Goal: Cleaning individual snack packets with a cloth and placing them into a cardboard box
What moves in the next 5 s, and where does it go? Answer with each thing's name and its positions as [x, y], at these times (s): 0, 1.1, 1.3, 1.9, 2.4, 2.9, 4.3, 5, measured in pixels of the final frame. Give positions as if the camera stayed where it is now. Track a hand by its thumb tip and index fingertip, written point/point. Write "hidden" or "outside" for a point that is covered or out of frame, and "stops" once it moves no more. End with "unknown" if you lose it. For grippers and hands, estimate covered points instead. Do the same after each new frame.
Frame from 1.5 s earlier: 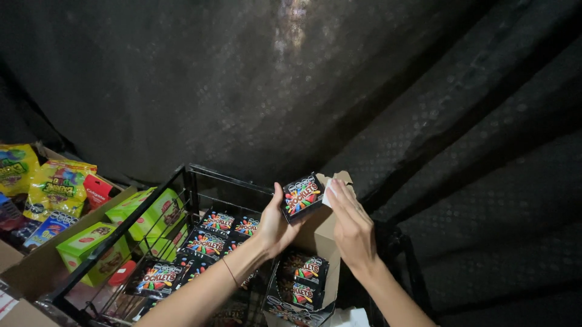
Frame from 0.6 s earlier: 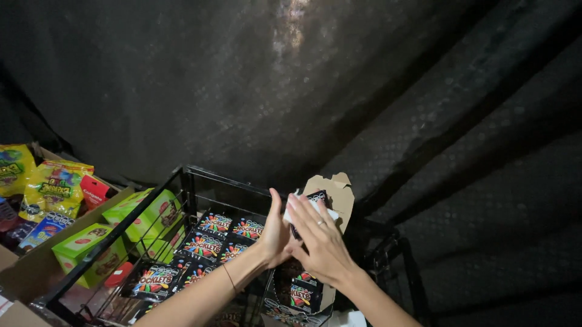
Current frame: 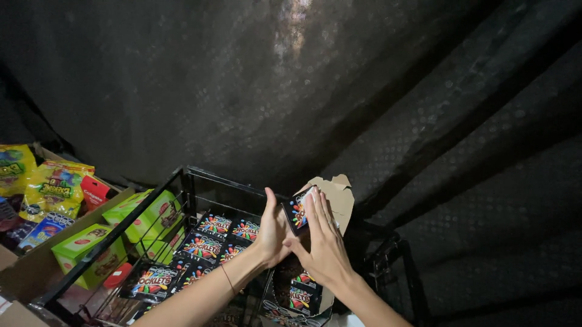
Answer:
white cleaning cloth: [312, 196] [326, 239] [327, 237] [284, 222] [294, 205] [321, 194] [327, 235] [342, 225]
black Rocklets candy packet: [301, 211] [308, 210] [309, 208] [301, 197] [300, 196] [302, 202] [316, 204] [318, 201]
left hand: [267, 187]/[313, 190] [305, 202]/[316, 208] [295, 194]/[313, 203] [278, 183]/[307, 178] [276, 182]/[308, 188] [279, 186]/[310, 183] [304, 203]/[302, 184] [298, 197]/[300, 188]
right hand: [285, 239]/[313, 193] [316, 215]/[315, 211] [317, 215]/[319, 214] [298, 240]/[280, 219] [308, 230]/[290, 203] [336, 222]/[326, 186] [325, 210]/[318, 205] [338, 200]/[340, 202]

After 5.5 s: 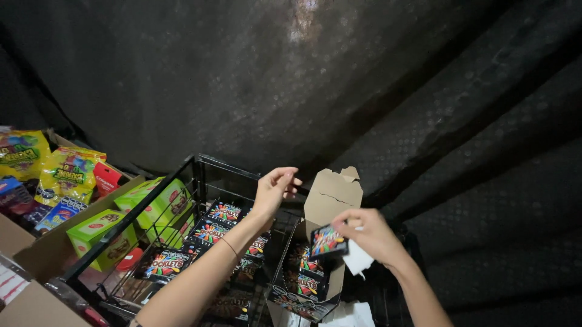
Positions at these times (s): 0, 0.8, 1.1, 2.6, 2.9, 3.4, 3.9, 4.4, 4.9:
white cleaning cloth: [356, 257] [336, 298] [328, 249] [349, 211] [358, 197] [323, 191] [303, 199] [309, 194] [315, 196]
black Rocklets candy packet: [328, 242] [304, 279] [309, 283] stops
black Rocklets candy packet: hidden hidden hidden [296, 186] [305, 196] [312, 204] [314, 207] [310, 206] [311, 202]
left hand: [291, 172]/[298, 171] [285, 171]/[292, 171] [287, 184]/[287, 184] [299, 184]/[298, 179] [303, 186]/[312, 180] [292, 182]/[323, 183] [277, 179]/[325, 187] [280, 176]/[322, 187] [298, 185]/[322, 187]
right hand: [334, 226]/[333, 224] [314, 292]/[312, 277] [310, 227]/[316, 220] [340, 206]/[340, 198] [359, 197]/[364, 192] [328, 211]/[321, 191] [317, 224]/[301, 199] [330, 223]/[307, 196] [329, 225]/[313, 195]

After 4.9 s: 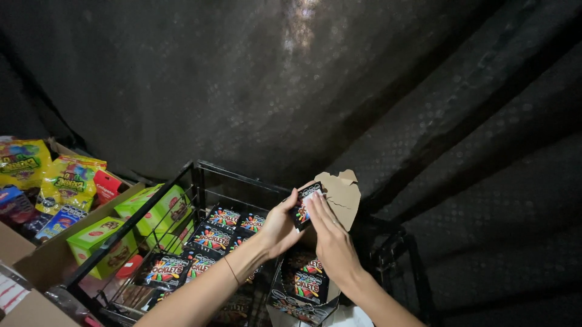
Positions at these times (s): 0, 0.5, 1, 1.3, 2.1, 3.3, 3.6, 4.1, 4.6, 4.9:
white cleaning cloth: [311, 199] [295, 205] [306, 198] [325, 190] [313, 190] [312, 206] [315, 194] [351, 215] [342, 214] [333, 195]
black Rocklets candy packet: [307, 205] [307, 197] [300, 193] [301, 195] [308, 208] [309, 201] [311, 199] [325, 194] [308, 203] [307, 199]
left hand: [294, 188]/[318, 190] [288, 184]/[312, 179] [279, 177]/[310, 184] [281, 178]/[313, 184] [291, 185]/[321, 191] [289, 186]/[316, 179] [293, 185]/[314, 174] [307, 199]/[304, 174] [306, 195]/[318, 202] [298, 187]/[312, 195]
right hand: [326, 227]/[310, 198] [307, 234]/[288, 212] [325, 222]/[303, 202] [341, 215]/[324, 190] [298, 234]/[310, 189] [296, 232]/[310, 197] [310, 220]/[316, 192] [344, 202]/[344, 196] [329, 209]/[333, 206] [345, 206]/[340, 197]

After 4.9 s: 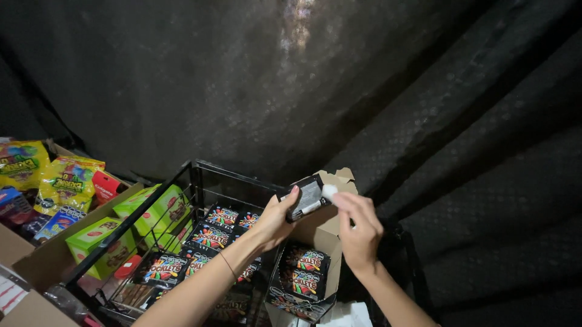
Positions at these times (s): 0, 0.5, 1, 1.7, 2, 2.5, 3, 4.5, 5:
white cleaning cloth: [330, 193] [301, 200] [284, 217] [308, 201] [326, 192] [295, 203] [306, 191] [321, 220] [349, 226]
black Rocklets candy packet: [305, 197] [302, 195] [301, 193] [301, 193] [299, 194] [306, 196] [309, 209] [309, 197] [323, 213]
left hand: [296, 186]/[310, 193] [284, 180]/[307, 175] [280, 182]/[304, 184] [282, 181]/[305, 184] [283, 182]/[306, 183] [274, 179]/[313, 186] [273, 183]/[320, 193] [308, 198]/[302, 173] [306, 198]/[300, 183]
right hand: [342, 204]/[338, 195] [316, 218]/[298, 204] [304, 236]/[281, 226] [325, 217]/[310, 203] [339, 206]/[327, 191] [305, 229]/[286, 208] [293, 242]/[301, 193] [310, 218]/[315, 193] [338, 204]/[341, 193]

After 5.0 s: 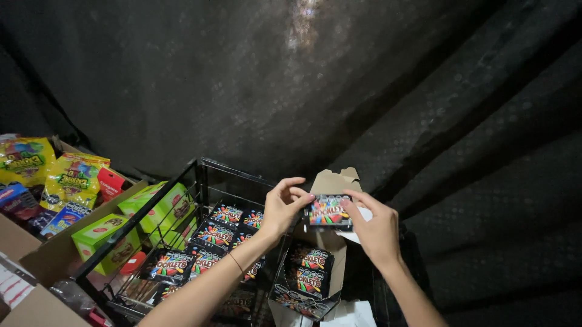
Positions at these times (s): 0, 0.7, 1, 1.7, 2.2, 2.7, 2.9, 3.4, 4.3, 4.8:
white cleaning cloth: [355, 225] [334, 259] [329, 248] [314, 220] [317, 217] [325, 232] [331, 228] [341, 219] [325, 194] [313, 219]
black Rocklets candy packet: [328, 212] [314, 245] [312, 253] [313, 258] stops
black Rocklets candy packet: [169, 265] [169, 265] [169, 265] [170, 268] [169, 273] [294, 223] [313, 213] [321, 202] [310, 199] [308, 191]
left hand: [311, 196]/[306, 182] [306, 191]/[303, 184] [305, 190]/[302, 182] [180, 273]/[192, 233] [179, 269]/[175, 257] [299, 208]/[297, 196] [320, 204]/[317, 182] [309, 190]/[320, 186] [294, 184]/[317, 179] [289, 182]/[313, 178]
right hand: [344, 203]/[347, 192] [323, 235]/[327, 231] [320, 242]/[328, 234] [323, 227]/[322, 201] [322, 221]/[323, 216] [325, 223]/[314, 206] [337, 206]/[322, 199] [334, 205]/[338, 190] [335, 212]/[325, 193] [307, 233]/[292, 221]

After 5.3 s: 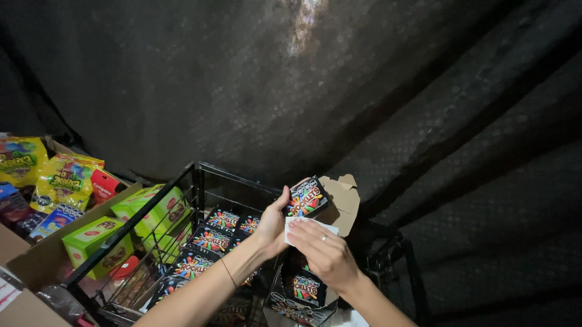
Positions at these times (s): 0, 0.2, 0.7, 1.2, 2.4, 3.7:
white cleaning cloth: [307, 229] [315, 227] [331, 198] [311, 209] [315, 208] [334, 236]
black Rocklets candy packet: [306, 198] [306, 199] [305, 204] [316, 207] [307, 208] [309, 208]
left hand: [286, 187]/[312, 191] [287, 187]/[315, 197] [280, 186]/[313, 187] [276, 188]/[324, 192] [276, 184]/[315, 184] [305, 200]/[317, 208]
right hand: [306, 240]/[293, 230] [313, 233]/[302, 224] [347, 214]/[335, 200] [318, 229]/[299, 211] [316, 231]/[306, 205] [328, 215]/[329, 213]

